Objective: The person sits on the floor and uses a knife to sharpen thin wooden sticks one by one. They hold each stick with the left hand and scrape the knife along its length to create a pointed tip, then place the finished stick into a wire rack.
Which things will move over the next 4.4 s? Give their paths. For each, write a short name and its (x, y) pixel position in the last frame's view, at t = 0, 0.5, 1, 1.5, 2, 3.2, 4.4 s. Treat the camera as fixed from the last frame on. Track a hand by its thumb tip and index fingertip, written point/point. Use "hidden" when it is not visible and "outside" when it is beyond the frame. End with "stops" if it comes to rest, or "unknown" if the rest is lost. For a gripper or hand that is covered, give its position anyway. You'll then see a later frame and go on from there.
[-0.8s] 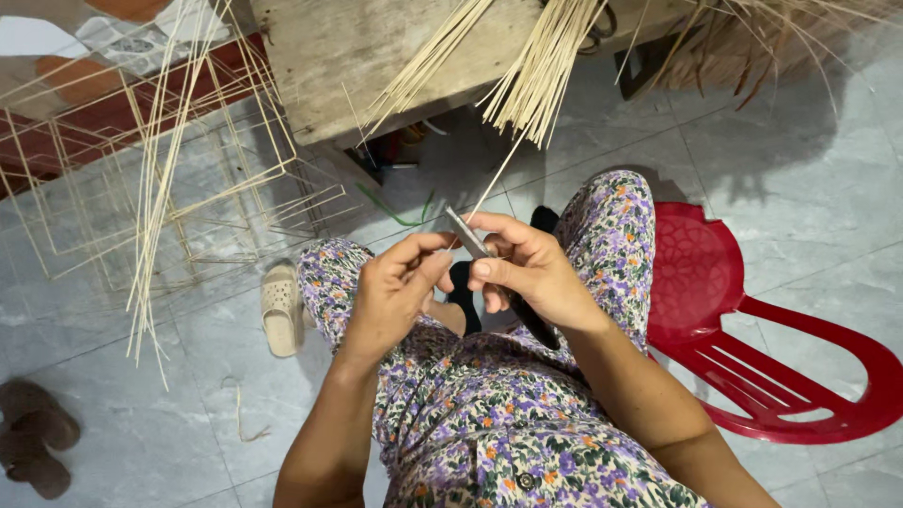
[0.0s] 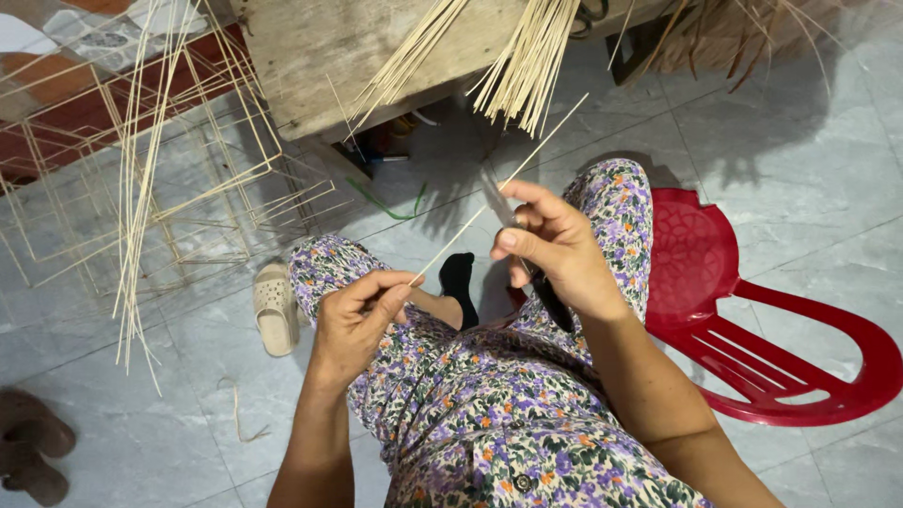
black-handled knife: (525, 250) (572, 243) (516, 264) (563, 225) (512, 272) (538, 281) (561, 248)
thin wooden stick: (497, 193) (466, 237) (518, 192) (495, 211) (503, 207) (551, 175) (543, 171)
left hand: (404, 291)/(414, 281) (382, 314)/(392, 302) (407, 284)/(413, 272) (396, 299)/(400, 287) (433, 269)/(438, 259) (437, 283)/(442, 274) (419, 295)/(427, 286)
right hand: (506, 235)/(498, 191) (561, 192)/(567, 148) (495, 254)/(484, 207) (548, 199)/(544, 162) (492, 263)/(478, 221) (519, 265)/(505, 219) (539, 237)/(533, 186)

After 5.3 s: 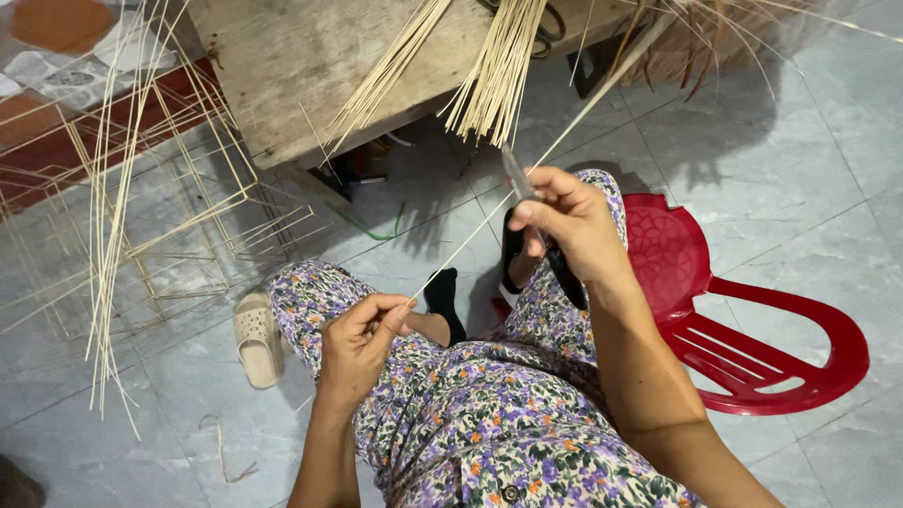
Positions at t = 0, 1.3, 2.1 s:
black-handled knife: (543, 230) (543, 236) (514, 241)
thin wooden stick: (533, 169) (531, 140) (530, 150)
left hand: (403, 307)/(408, 301) (408, 295)/(414, 283) (418, 289)/(423, 274)
right hand: (520, 206)/(514, 177) (520, 228)/(514, 173) (494, 229)/(485, 202)

